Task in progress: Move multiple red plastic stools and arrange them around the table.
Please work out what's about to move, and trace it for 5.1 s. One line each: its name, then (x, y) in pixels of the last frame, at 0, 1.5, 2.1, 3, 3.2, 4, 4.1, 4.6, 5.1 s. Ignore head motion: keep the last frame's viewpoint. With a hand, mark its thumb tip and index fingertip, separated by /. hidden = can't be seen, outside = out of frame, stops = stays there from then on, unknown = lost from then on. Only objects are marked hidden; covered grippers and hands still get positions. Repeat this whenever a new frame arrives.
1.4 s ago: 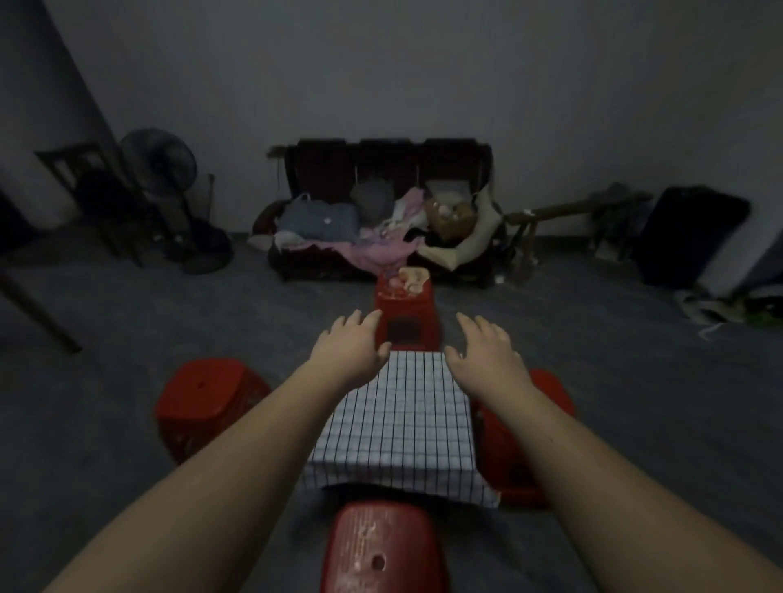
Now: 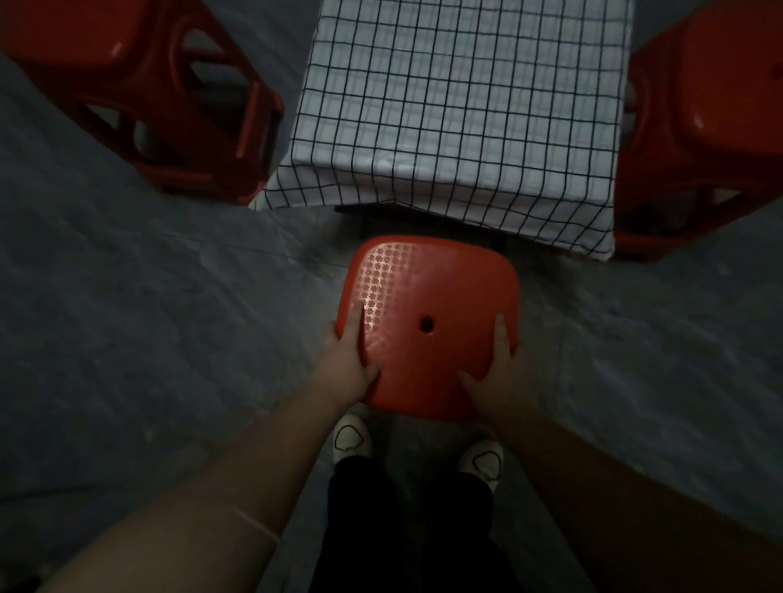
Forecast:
red plastic stool: (427, 325) (410, 427) (412, 425) (416, 420) stops
left hand: (379, 364)/(355, 297) (345, 491)/(332, 424) (346, 501)/(333, 430) unknown
right hand: (459, 371)/(507, 313) (444, 504)/(485, 442) (450, 502)/(486, 443) unknown

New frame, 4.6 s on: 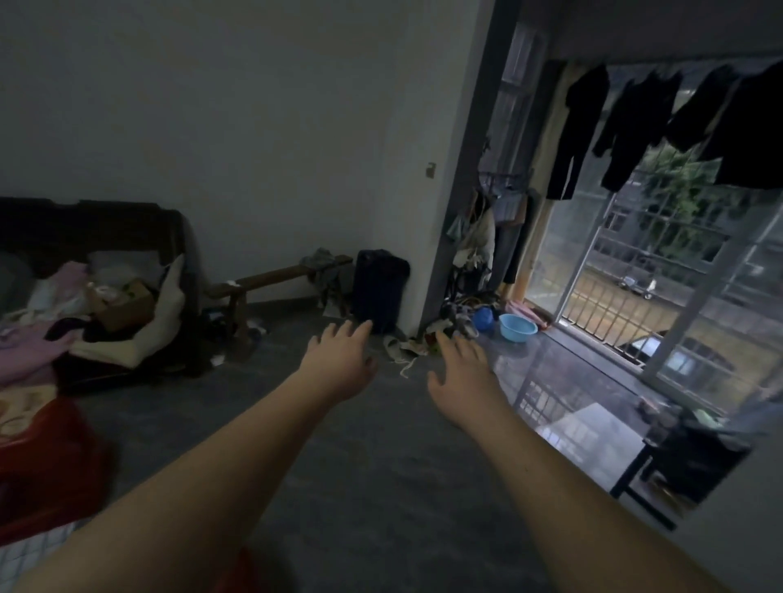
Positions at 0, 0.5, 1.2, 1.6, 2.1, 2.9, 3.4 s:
red plastic stool: (241, 575) (241, 575) (241, 575) (241, 575) (241, 575) outside (191, 590)
left hand: (375, 355)/(366, 316) (328, 265)/(320, 242) (189, 283)/(161, 274) (49, 385)/outside (88, 524)/(42, 554) (207, 565)/outside (245, 553)/outside
right hand: (432, 369)/(443, 328) (356, 266)/(366, 242) (222, 260)/(210, 243) (89, 340)/(50, 327) (105, 463)/(72, 472) (192, 525)/(154, 520) (232, 512)/(198, 506)

